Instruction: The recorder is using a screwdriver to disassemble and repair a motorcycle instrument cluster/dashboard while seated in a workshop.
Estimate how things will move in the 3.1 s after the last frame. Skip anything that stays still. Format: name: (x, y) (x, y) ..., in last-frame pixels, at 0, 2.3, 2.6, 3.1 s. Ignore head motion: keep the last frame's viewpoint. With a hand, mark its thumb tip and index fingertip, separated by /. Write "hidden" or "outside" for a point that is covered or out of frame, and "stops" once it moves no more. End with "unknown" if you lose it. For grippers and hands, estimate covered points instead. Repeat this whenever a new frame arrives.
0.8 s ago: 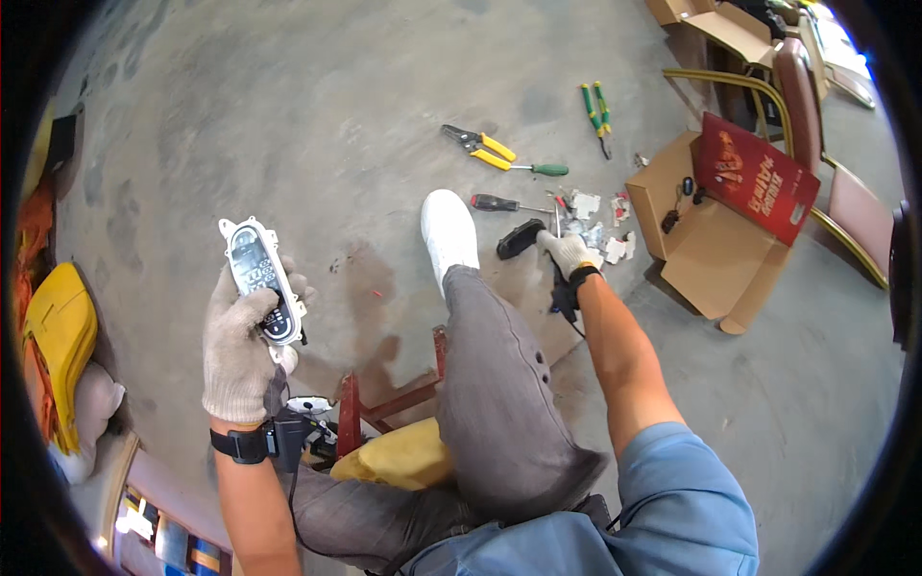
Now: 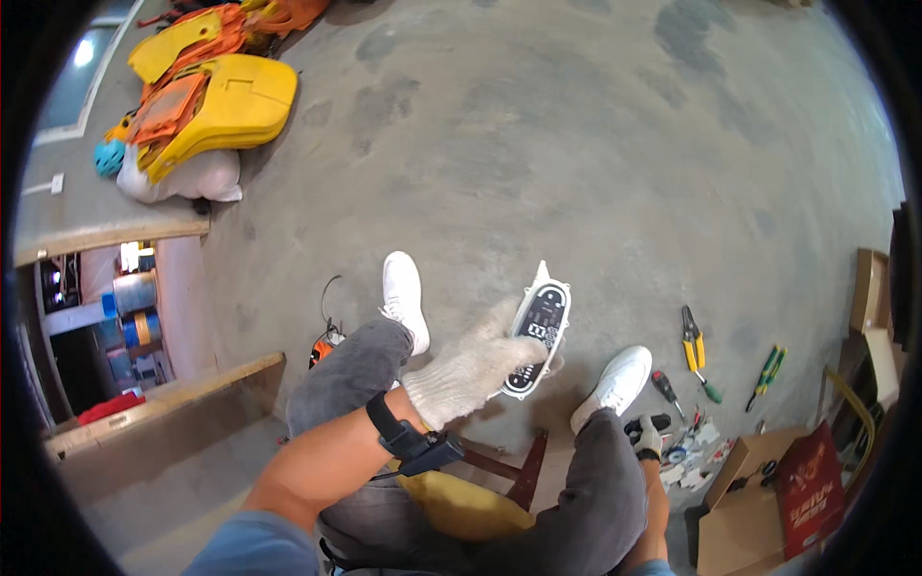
white instrument cluster with digital display: (534, 336) (430, 481) (406, 448) (392, 453)
black oval dashboard housing with cable: (647, 425) (703, 473) (436, 495) (412, 484)
screwdriver with silver shaft: hidden hidden (477, 520) (445, 497)
left hand: (532, 351)/(547, 325) (438, 499)/(459, 483) (413, 462)/(428, 453) (388, 450)/(422, 437)
right hand: (635, 412)/(628, 421) (722, 491)/(717, 478) (439, 517)/(444, 497) (409, 512)/(418, 487)

